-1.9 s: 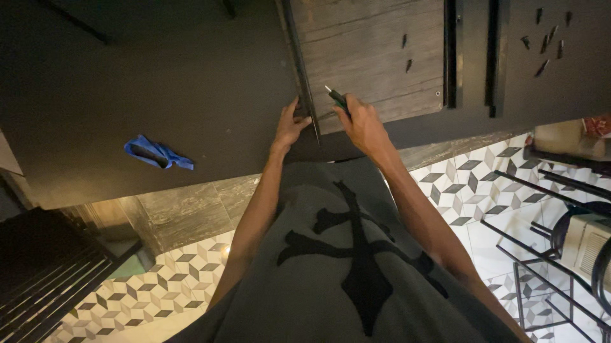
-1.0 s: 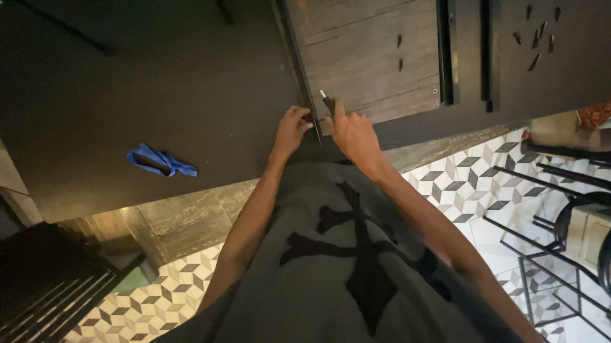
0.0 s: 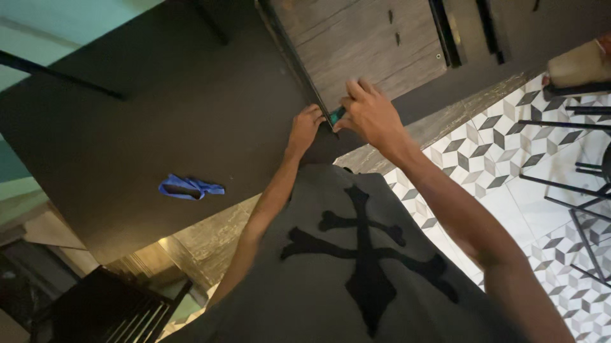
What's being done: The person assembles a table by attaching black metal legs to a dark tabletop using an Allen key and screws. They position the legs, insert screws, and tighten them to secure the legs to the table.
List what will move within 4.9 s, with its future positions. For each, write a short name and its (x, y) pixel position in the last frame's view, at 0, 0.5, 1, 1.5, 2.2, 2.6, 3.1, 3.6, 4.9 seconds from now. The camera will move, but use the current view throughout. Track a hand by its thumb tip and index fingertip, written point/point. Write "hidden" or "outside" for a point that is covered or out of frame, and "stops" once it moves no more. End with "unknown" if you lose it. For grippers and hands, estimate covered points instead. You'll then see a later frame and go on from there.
teal-handled Allen key: (337, 115) (337, 118) (344, 100) (338, 103) (343, 110) (342, 93) (338, 102) (343, 106) (339, 100)
left hand: (324, 117)/(324, 112) (325, 118)/(323, 111) (318, 113)/(317, 107) (347, 114)/(346, 87) (315, 101)/(314, 98) (324, 116)/(322, 107) (326, 117)/(324, 113) stops
right hand: (337, 130)/(342, 102) (346, 116)/(338, 103) (341, 112)/(345, 87) (350, 106)/(350, 94) (355, 112)/(344, 95) (346, 106)/(342, 92) (345, 103)/(346, 94) (358, 112)/(338, 97) (345, 111)/(341, 95)

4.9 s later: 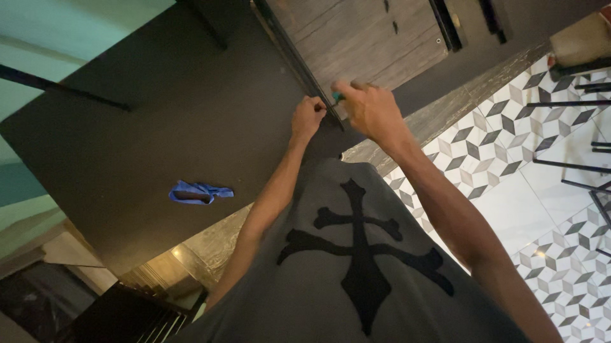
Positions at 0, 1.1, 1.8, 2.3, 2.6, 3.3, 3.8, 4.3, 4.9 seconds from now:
teal-handled Allen key: (339, 96) (336, 89) (335, 108) (335, 104) (334, 113) (333, 114) (332, 110) (325, 101) (321, 106)
left hand: (325, 111)/(323, 108) (321, 111)/(320, 108) (320, 112)/(311, 105) stops
right hand: (346, 106)/(340, 91) (340, 103)/(331, 92) (344, 111)/(346, 103) (336, 109)/(343, 99) (340, 113)/(333, 97) (345, 116)/(330, 99) (330, 119)/(338, 101) (322, 109)/(338, 100) (323, 111)/(335, 104)

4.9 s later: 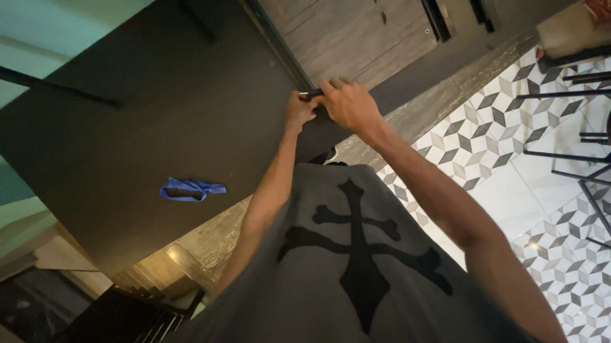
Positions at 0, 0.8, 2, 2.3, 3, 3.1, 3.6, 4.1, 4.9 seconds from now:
teal-handled Allen key: (315, 93) (321, 87) (327, 107) (331, 110) (329, 106) (324, 105) (366, 65) (362, 70) (357, 92)
black metal leg frame: (478, 12) (478, 12) (478, 12) (478, 12) (478, 12) (478, 12) (478, 12) (478, 12) outside
left hand: (316, 102)/(308, 98) (317, 102)/(309, 98) (318, 104)/(309, 100) (316, 105)/(307, 101) (316, 105)/(309, 100) (315, 105)/(309, 102) (312, 116)/(304, 109) (283, 100)/(280, 95) (425, 20)/(428, 10)
right hand: (317, 98)/(329, 91) (315, 96)/(324, 70) (329, 99)/(338, 90) (331, 99)/(337, 93) (334, 108)/(334, 93) (335, 107)/(331, 92) (356, 73)/(369, 60) (365, 93)/(372, 74) (473, 17)/(481, 7)

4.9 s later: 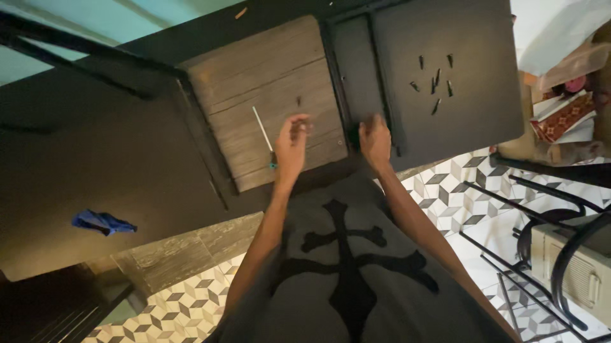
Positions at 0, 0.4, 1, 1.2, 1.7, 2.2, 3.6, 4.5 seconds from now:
black metal leg frame: (377, 62) (402, 52) (405, 50) (406, 51) (405, 54) (379, 69) (309, 112) (302, 122)
black screw: (299, 101) (299, 101) (299, 101) (299, 101) (299, 101) (299, 101) (299, 101) (294, 124)
left hand: (302, 125)/(306, 118) (357, 126)/(354, 117) (360, 123)/(342, 112) (361, 124)/(338, 108) (366, 120)/(345, 109) (348, 134)/(331, 120) (323, 139)/(315, 129) (300, 126)/(298, 114)
right hand: (361, 123)/(368, 117) (385, 124)/(396, 116) (396, 123)/(399, 116) (398, 122)/(402, 116) (397, 110)/(393, 116) (381, 126)/(379, 137) (330, 145)/(334, 137) (332, 153)/(333, 143)

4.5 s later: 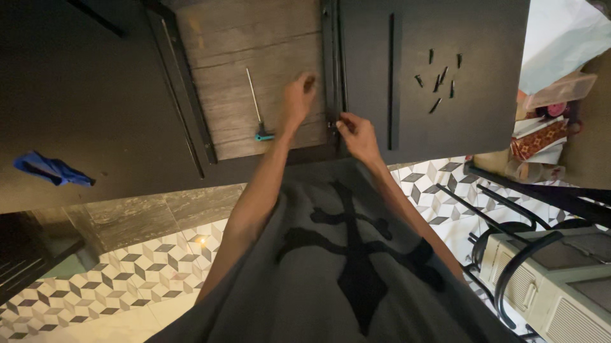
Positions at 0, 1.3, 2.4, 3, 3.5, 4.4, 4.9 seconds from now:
black screw: (307, 84) (342, 116) (334, 119) hidden hidden hidden hidden
left hand: (312, 87)/(314, 74) (346, 127)/(349, 120) (339, 119)/(333, 116) (338, 124)/(338, 118) (334, 127)/(335, 119) (331, 130)/(334, 120) (331, 135)/(336, 121)
right hand: (340, 124)/(343, 115) (352, 114)/(345, 108) (353, 117)/(346, 108) (346, 121)/(340, 114) (343, 121)/(338, 113) (338, 123)/(334, 114) (337, 124)/(334, 117)

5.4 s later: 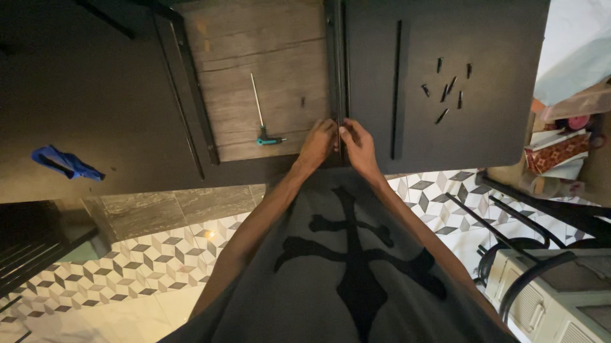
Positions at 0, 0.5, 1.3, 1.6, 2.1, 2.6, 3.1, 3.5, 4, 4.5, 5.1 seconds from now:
black metal leg frame: (339, 67) (337, 59) (337, 60) (330, 60) (327, 54) (343, 63) stops
black screw: (303, 102) (303, 102) (303, 102) (303, 102) (304, 96) (334, 27) (327, 28) (332, 26) (331, 26) (328, 29) (319, 37)
left hand: (335, 141)/(338, 131) (333, 143)/(333, 133) (329, 146)/(335, 137) (332, 138)/(329, 123) (337, 139)/(330, 120) (340, 142)/(328, 116) (338, 143)/(330, 115) (341, 142)/(331, 113) (342, 142)/(331, 116) (329, 113)/(322, 103) (333, 94)/(323, 79)
right hand: (342, 130)/(341, 122) (335, 113)/(338, 102) (319, 99)/(319, 85) (308, 107)/(305, 96) (309, 101)/(308, 96) (340, 38)/(338, 41) (336, 38)/(335, 30) (361, 27)/(343, 25) (362, 26)/(340, 32) (365, 28)/(342, 31) (359, 29)/(335, 40)

